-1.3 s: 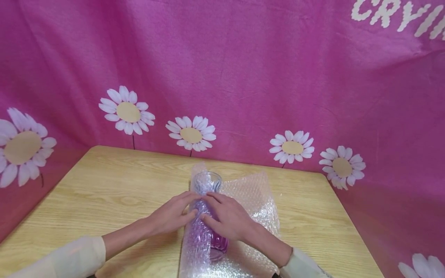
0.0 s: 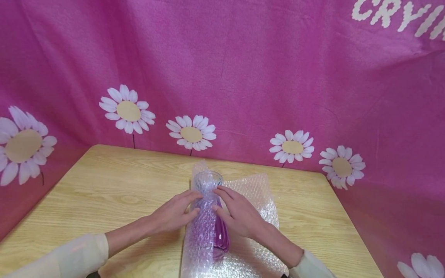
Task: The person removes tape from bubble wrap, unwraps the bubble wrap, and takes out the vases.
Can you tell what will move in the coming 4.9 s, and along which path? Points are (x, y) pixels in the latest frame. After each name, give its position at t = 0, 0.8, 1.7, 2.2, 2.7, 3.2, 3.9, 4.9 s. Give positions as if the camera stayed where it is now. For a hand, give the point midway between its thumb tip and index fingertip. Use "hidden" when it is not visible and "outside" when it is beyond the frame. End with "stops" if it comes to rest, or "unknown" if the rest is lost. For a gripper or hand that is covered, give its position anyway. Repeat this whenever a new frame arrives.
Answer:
bubble wrap sheet: (226, 230) (226, 229) (223, 230) (223, 230) (222, 230) (223, 230) (217, 229) (210, 228)
left hand: (205, 199) (203, 197) (195, 192) (191, 192) (193, 189) (200, 184) (185, 190) (170, 200)
right hand: (216, 195) (237, 204) unknown

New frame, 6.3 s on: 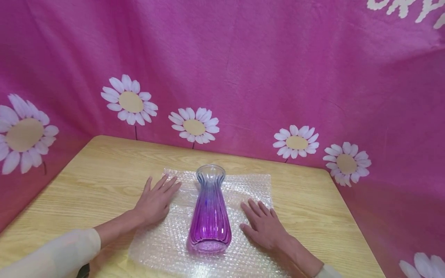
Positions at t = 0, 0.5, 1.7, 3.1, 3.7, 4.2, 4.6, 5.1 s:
left hand: (179, 191) (178, 193) (186, 182) (208, 183) (214, 187) (217, 191) stops

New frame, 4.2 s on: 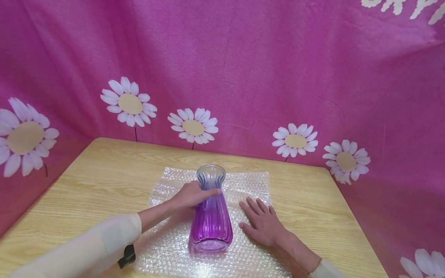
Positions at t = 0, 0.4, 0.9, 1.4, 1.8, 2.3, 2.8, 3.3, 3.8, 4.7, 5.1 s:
purple glass vase: (211, 210) (214, 211) (209, 210) (210, 214) (210, 216) (206, 218) (207, 217) (209, 198) (214, 177) (208, 156) (207, 152)
left hand: (217, 191) (220, 192) (217, 192) (221, 194) (223, 192) (220, 190) (223, 192) (225, 178) (227, 166) (221, 144) (219, 139)

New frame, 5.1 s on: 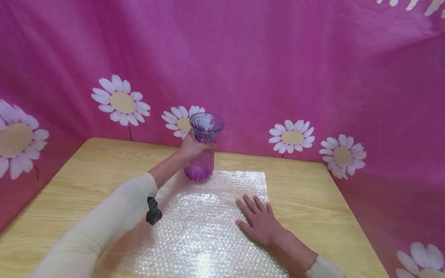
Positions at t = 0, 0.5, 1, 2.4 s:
purple glass vase: (202, 150) (201, 146) (201, 145) (205, 141)
left hand: (214, 137) (212, 133) (212, 132) (213, 127)

